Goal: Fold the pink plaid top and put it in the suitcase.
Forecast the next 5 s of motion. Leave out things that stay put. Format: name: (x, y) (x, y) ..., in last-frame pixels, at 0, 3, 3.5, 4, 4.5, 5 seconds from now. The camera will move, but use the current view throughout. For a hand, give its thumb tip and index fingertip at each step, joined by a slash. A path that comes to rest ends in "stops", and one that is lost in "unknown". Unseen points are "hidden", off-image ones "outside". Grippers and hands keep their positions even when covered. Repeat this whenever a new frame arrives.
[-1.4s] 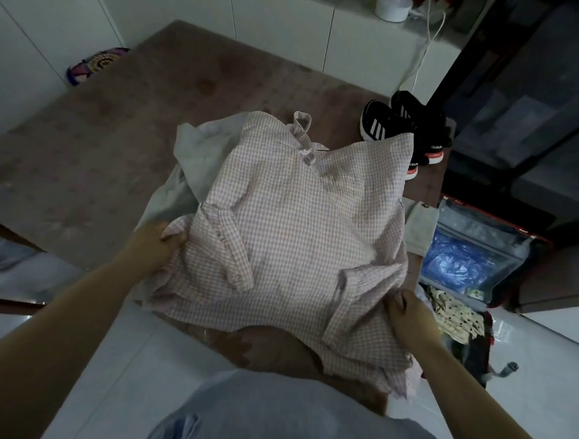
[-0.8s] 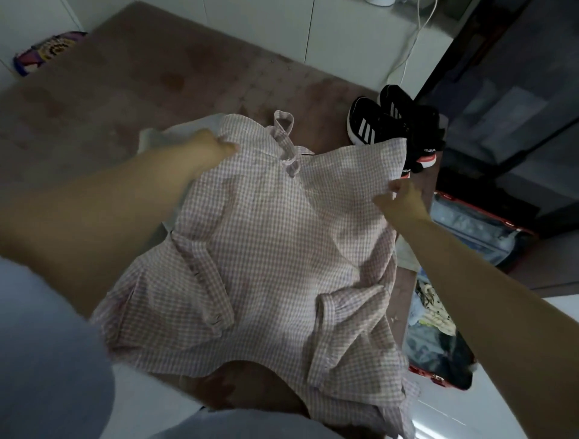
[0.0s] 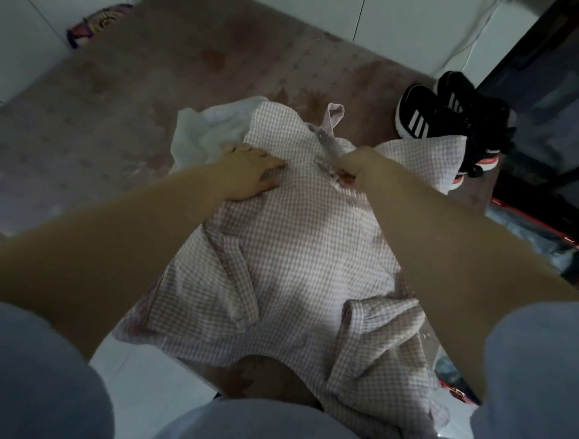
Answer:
pink plaid top: (294, 262) hidden (303, 307) (303, 313) (302, 317) (305, 274)

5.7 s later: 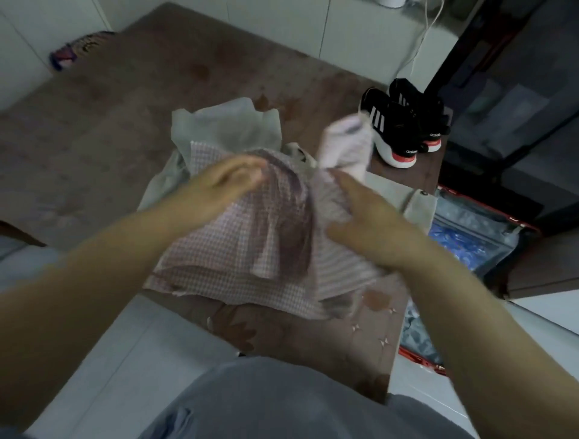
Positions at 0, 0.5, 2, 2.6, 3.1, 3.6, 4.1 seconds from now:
pink plaid top: (271, 235) (228, 219) (368, 276) (359, 276) (359, 273) (359, 259) (367, 245)
left hand: (259, 164)/(270, 167) (207, 176)/(203, 155) (359, 276)/(365, 243) (297, 324)/(324, 293) (282, 292)/(313, 293) (329, 244)/(339, 230) (352, 197)/(366, 185)
right hand: (308, 221)/(310, 162) (176, 309)/(176, 251) (364, 312)/(386, 274) (386, 378)/(366, 336) (391, 331)/(367, 324) (416, 263)/(411, 270) (405, 258)/(409, 271)

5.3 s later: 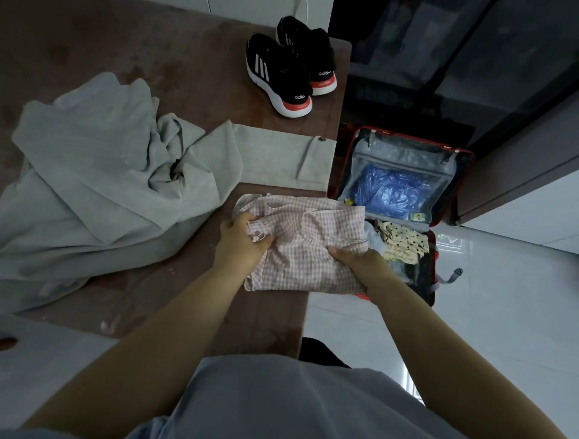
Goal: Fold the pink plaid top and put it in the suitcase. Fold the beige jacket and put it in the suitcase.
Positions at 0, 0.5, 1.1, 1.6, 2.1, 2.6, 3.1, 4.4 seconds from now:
pink plaid top: (303, 243) (346, 278) (465, 281) (406, 264) (399, 264) (397, 270) stops
left hand: (272, 236)/(256, 217) (331, 260)/(319, 240) (446, 264)/(424, 255) (394, 257)/(387, 245) (392, 268)/(394, 263) (395, 265)/(391, 254) (425, 262)/(409, 244) (151, 212)/(139, 172)
right hand: (323, 245)/(335, 248) (378, 291)/(375, 294) (499, 275)/(487, 279) (421, 265)/(423, 266) (404, 274)/(404, 268) (412, 271)/(414, 263) (458, 243)/(447, 242) (205, 210)/(204, 175)

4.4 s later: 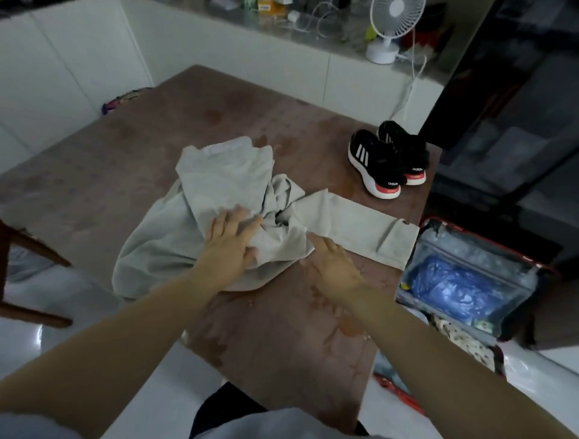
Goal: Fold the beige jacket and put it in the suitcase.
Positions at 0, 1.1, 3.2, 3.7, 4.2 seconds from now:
beige jacket: (240, 213) (323, 257) (281, 240) (269, 240) (256, 239)
left hand: (255, 248)/(258, 215) (284, 146)/(287, 144) (232, 161)/(234, 158) unknown
right hand: (302, 259)/(307, 230) (375, 150)/(373, 161) (331, 233)/(326, 238) unknown

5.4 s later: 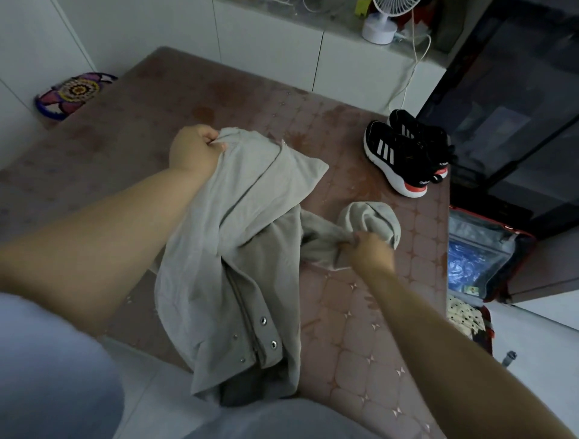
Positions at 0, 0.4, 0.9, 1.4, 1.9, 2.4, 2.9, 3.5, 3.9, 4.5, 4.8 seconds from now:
beige jacket: (249, 253) (284, 228) (275, 232) (279, 234) (275, 244) (277, 235) (283, 236) (283, 241) (304, 247) (325, 262) (317, 262)
left hand: (220, 140)/(215, 135) (262, 112)/(248, 91) (180, 208)/(139, 196) (154, 198)/(154, 193) (163, 199)/(167, 175) (392, 244)/(409, 209) (419, 255)/(424, 259) (369, 307)/(365, 253) (395, 307)/(403, 260) (214, 217)/(216, 219) (257, 247)/(236, 246)
right hand: (351, 238)/(351, 236) (429, 220)/(430, 208) (338, 287)/(339, 273) (332, 282)/(330, 267) (374, 289)/(385, 270) (414, 265)/(417, 266) (439, 285)/(436, 294) outside outside (341, 304)/(322, 276) (401, 290)/(429, 270)

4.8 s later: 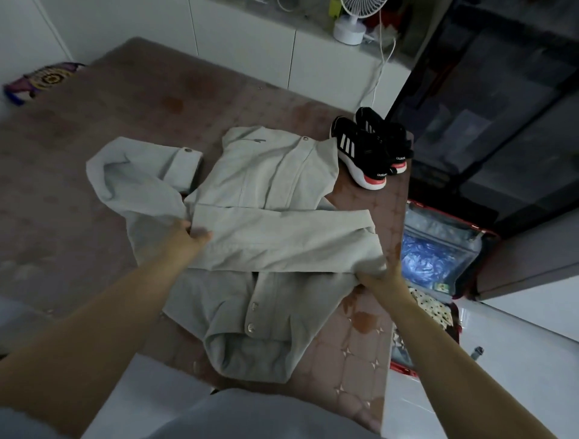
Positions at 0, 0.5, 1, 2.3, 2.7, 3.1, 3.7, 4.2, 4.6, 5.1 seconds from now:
beige jacket: (267, 244) (277, 236) (293, 253) (280, 227) (275, 231) (280, 222) (277, 225) (277, 234) (270, 222) (268, 223)
left hand: (213, 232)/(193, 231) (175, 183)/(165, 181) (196, 221)/(179, 192) (206, 146)/(200, 133) (209, 175)/(190, 174) (211, 169)/(205, 162) (208, 196)/(201, 203) (181, 227)/(172, 209) (131, 204)/(120, 176) (147, 177)/(143, 168)
right hand: (350, 274)/(380, 257) (405, 258)/(405, 226) (396, 288)/(393, 250) (356, 141)/(368, 120) (342, 189)/(351, 185) (366, 208)/(373, 198) (419, 218)/(407, 204) (295, 270)/(295, 245) (203, 278)/(207, 245) (179, 298)/(183, 269)

